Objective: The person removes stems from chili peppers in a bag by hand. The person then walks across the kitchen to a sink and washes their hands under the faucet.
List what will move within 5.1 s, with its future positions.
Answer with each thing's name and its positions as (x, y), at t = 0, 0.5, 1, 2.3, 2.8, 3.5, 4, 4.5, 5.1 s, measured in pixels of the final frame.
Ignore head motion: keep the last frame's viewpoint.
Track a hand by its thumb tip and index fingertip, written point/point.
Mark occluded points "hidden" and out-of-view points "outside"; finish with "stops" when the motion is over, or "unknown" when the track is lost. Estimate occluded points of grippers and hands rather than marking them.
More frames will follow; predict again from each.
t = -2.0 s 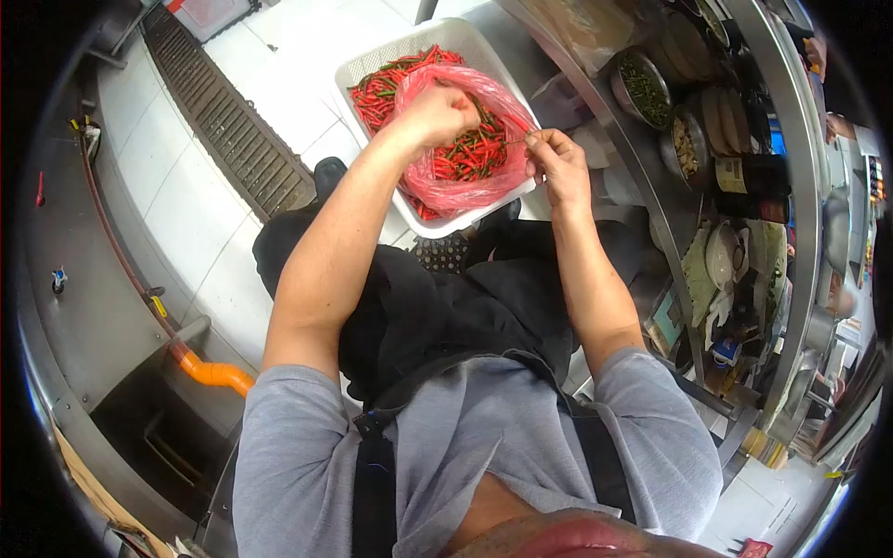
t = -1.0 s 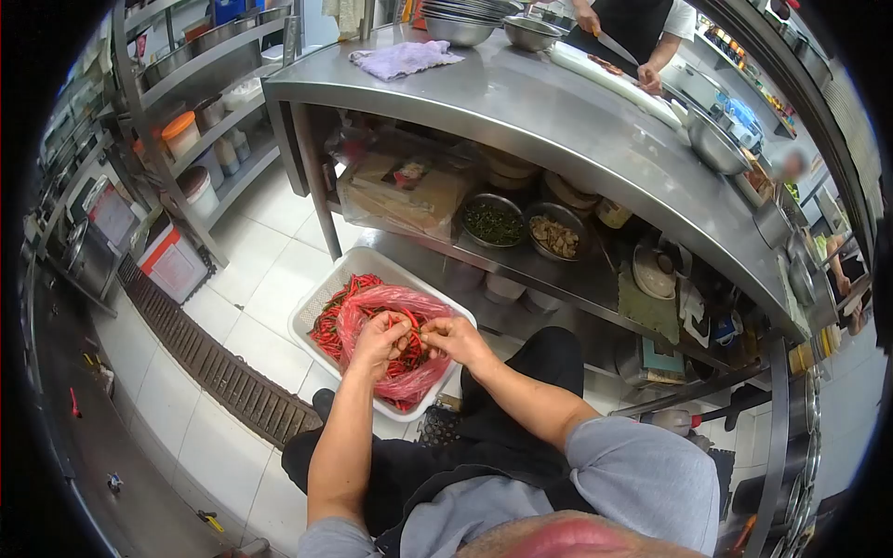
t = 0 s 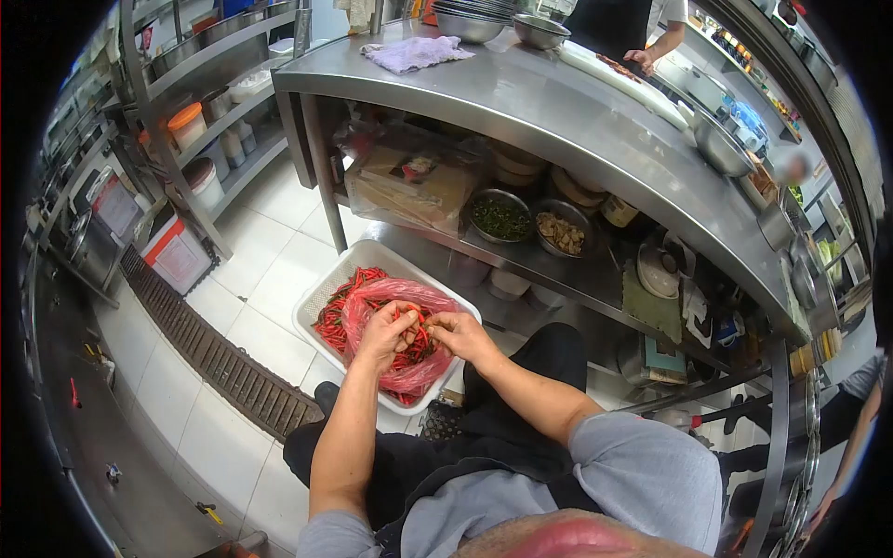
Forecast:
handful of red chili peppers: (419, 324) (410, 346) (329, 286) hidden hidden hidden hidden hidden hidden
red chili pepper: hidden hidden hidden (416, 323) (392, 325) hidden hidden hidden hidden
left hand: (414, 308)/(415, 307) (418, 327)/(417, 332) (331, 280)/(326, 276) (415, 329)/(412, 319) (397, 319)/(396, 310) (331, 292)/(320, 273) (311, 311)/(309, 299) (325, 309)/(325, 295) (331, 306)/(326, 289)
right hand: (430, 325)/(425, 325) (435, 358)/(423, 352) (505, 212)/(504, 198) (423, 317)/(423, 315) (448, 309)/(448, 313) (507, 216)/(510, 196) (415, 321)/(411, 312) (387, 300)/(384, 291) (394, 301)/(397, 297)

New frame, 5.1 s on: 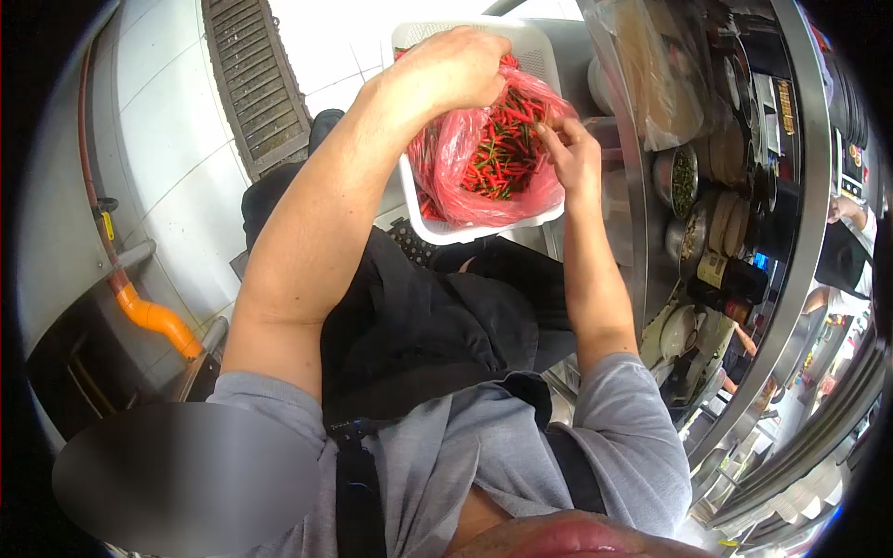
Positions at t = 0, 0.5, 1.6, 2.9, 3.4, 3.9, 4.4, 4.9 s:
handful of red chili peppers: hidden (565, 141) (555, 201) (566, 205) (531, 208) (560, 194) (540, 159) (544, 143)
green chili stems: hidden hidden hidden (571, 222) (552, 224) (570, 206) (695, 201) (698, 174)
left hand: (497, 69)/(507, 43) (574, 144)/(565, 149) (551, 194)/(549, 191) (575, 196)/(573, 193) (563, 191)/(555, 195) (574, 177)/(571, 178) (561, 144)/(556, 152) (559, 147)/(555, 146)
right hand: (541, 127)/(544, 126) (565, 170)/(572, 173) (567, 233)/(562, 222) (571, 226)/(562, 219) (554, 231)/(557, 216) (574, 220)/(569, 208) (694, 207)/(696, 200) (697, 169)/(707, 164)

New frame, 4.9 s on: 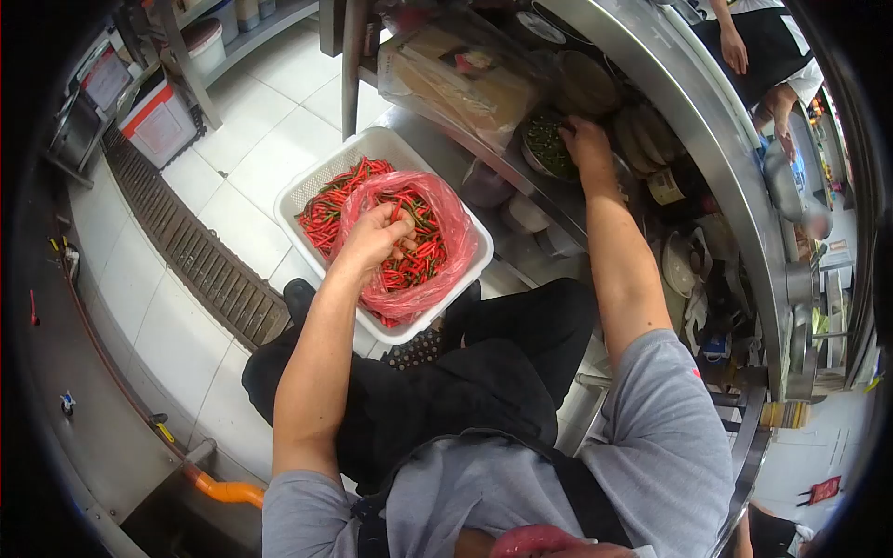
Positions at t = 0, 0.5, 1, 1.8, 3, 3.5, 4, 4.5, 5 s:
handful of red chili peppers: (399, 226) (368, 191) hidden hidden hidden hidden hidden hidden hidden
handful of red chili peppers: hidden hidden hidden hidden hidden (442, 254) (452, 248) (459, 246) (484, 253)
left hand: (411, 220)/(410, 221) (382, 195)/(382, 191) (332, 173)/(320, 154) (364, 243)/(346, 226) (400, 227)/(397, 218) (446, 251)/(441, 243) (448, 245)/(450, 234) (473, 268)/(460, 219) (482, 264)/(478, 237)
right hand: (560, 127)/(566, 114) (496, 255)/(492, 247) (501, 242)/(502, 237) (490, 248)/(488, 237) (501, 240)/(496, 233) (491, 254)/(485, 232) (495, 262)/(494, 264) (512, 257)/(506, 248) (509, 275)/(503, 270)

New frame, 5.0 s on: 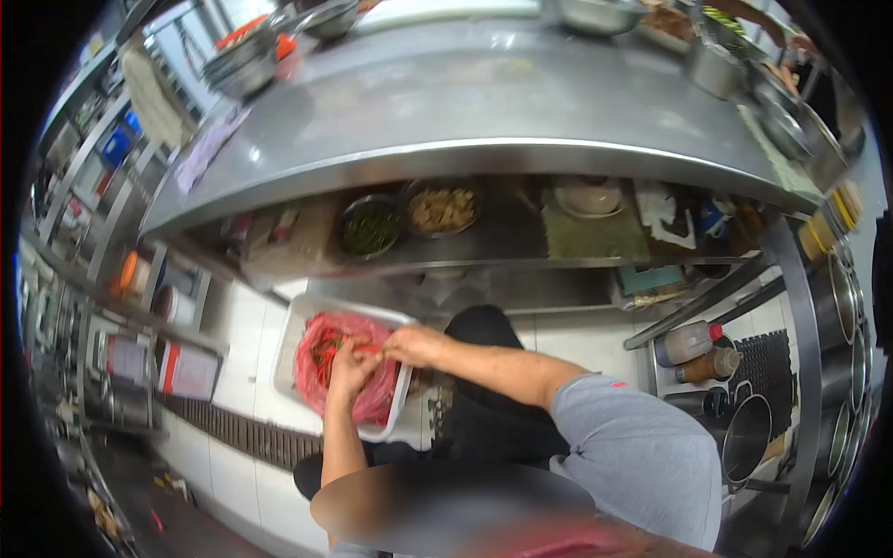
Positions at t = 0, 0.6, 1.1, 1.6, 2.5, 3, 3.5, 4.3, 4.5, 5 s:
handful of red chili peppers: (368, 349) (375, 356) (371, 345) (361, 388) (316, 385) hidden hidden hidden hidden hidden
left hand: (379, 354)/(368, 336) (362, 341)/(365, 339) (374, 345)/(371, 340) (351, 376)/(355, 379) (310, 362)/(315, 364) (257, 375)/(250, 369) (290, 425)/(292, 427) (245, 526)/(250, 523) (207, 552)/(212, 550) unknown
right hand: (388, 354)/(386, 352) (386, 346)/(381, 349) (388, 346)/(393, 349) (374, 389)/(373, 392) (380, 381)/(370, 378) (356, 209)/(338, 194) (388, 347)/(376, 341) (202, 415)/(209, 403) (170, 419)/(177, 411) (210, 390)/(217, 386)

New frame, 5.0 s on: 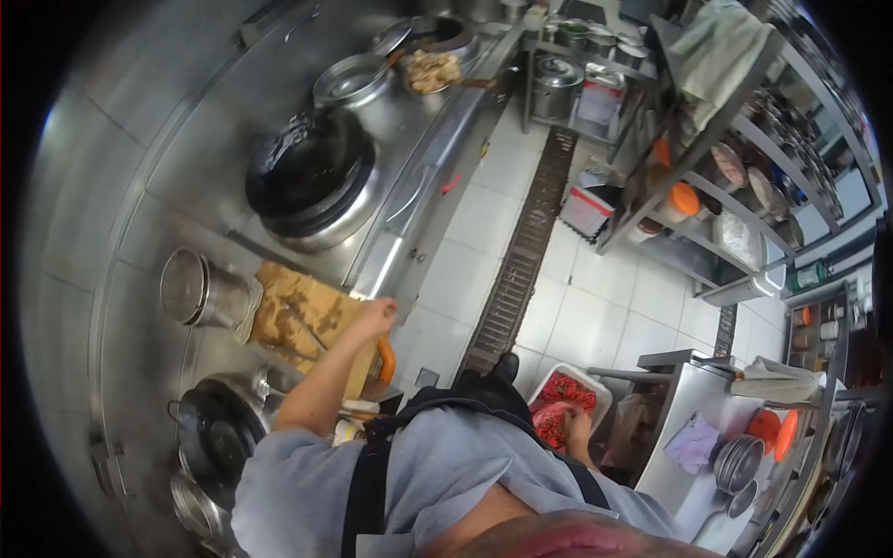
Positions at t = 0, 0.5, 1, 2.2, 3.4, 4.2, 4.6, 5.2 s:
left hand: (393, 313)/(395, 306) (473, 264)/(473, 252) (423, 220)/(422, 213) (379, 95)/(377, 98) (350, 78)/(348, 82) (371, 79)/(366, 81) (448, 83)/(449, 83) (648, 45)/(645, 27)
right hand: (566, 408)/(568, 406) (600, 407)/(602, 406) (618, 291)/(620, 292) (365, 81)/(363, 82) (368, 73)/(369, 74) (461, 26)/(459, 23) (607, 133)/(618, 137) (709, 72)/(707, 80)

